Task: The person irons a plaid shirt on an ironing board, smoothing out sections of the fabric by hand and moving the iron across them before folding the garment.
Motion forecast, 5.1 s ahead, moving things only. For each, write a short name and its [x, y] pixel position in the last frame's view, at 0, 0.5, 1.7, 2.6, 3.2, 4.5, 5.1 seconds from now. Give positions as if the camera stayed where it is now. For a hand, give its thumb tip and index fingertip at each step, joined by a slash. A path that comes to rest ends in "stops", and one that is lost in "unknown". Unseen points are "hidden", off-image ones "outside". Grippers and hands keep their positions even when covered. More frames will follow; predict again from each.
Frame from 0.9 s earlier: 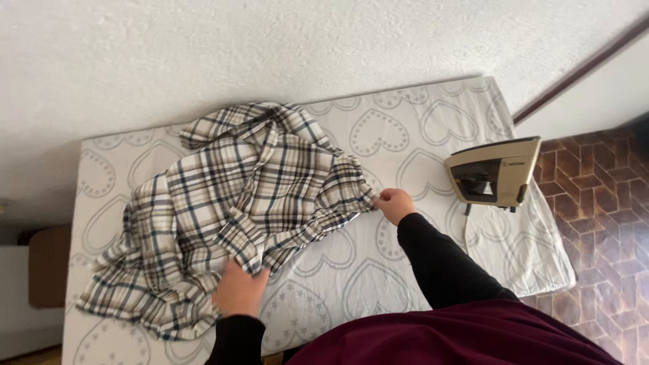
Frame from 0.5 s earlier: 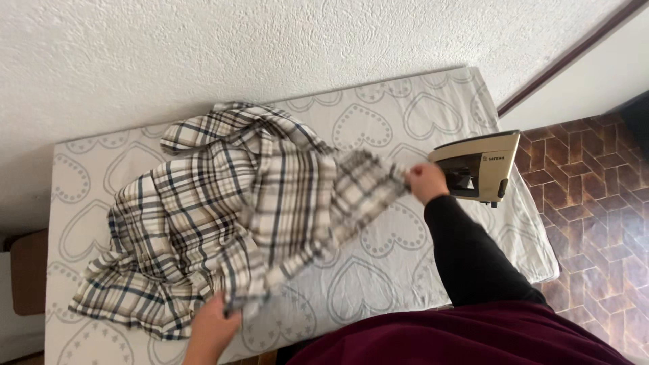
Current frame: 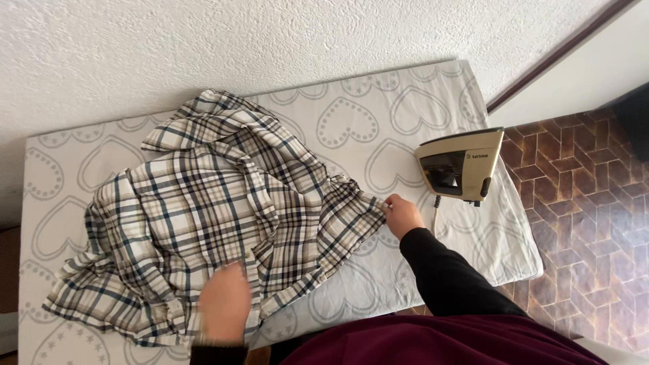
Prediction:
plaid shirt: [208, 215] [201, 207] [212, 199] [214, 219] stops
beige clothes iron: [462, 165] [462, 165] [462, 165] [437, 186] [401, 230] [354, 203] [327, 244]
left hand: [240, 278]/[242, 282] [352, 192]/[357, 196] [360, 171]/[359, 169] [380, 213]/[365, 169] [355, 171]/[361, 168] [306, 288]/[309, 287] [301, 291]/[306, 289]
right hand: [386, 208]/[388, 206] [383, 220]/[380, 203] [397, 230]/[386, 206] [435, 191]/[452, 192] [399, 228]/[414, 227] [355, 186]/[360, 194] [329, 230]/[332, 239]

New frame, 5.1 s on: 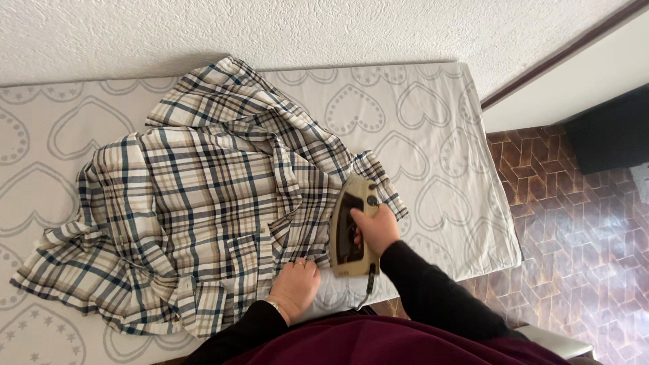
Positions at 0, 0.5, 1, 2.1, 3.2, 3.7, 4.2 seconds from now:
beige clothes iron: [354, 227] [356, 218] [360, 231] [391, 209] [397, 192] [413, 95] [439, 128]
left hand: [310, 276]/[314, 274] [306, 278]/[315, 269] [322, 274]/[330, 260] [326, 279]/[328, 263] [324, 270]/[323, 257] [322, 262]/[319, 251] [320, 255]/[318, 252]
right hand: [354, 214]/[358, 223] [357, 206]/[362, 215] [360, 222]/[366, 223] [395, 209]/[398, 212] [410, 195]/[397, 178] [423, 105]/[426, 103] [433, 161]/[440, 156]

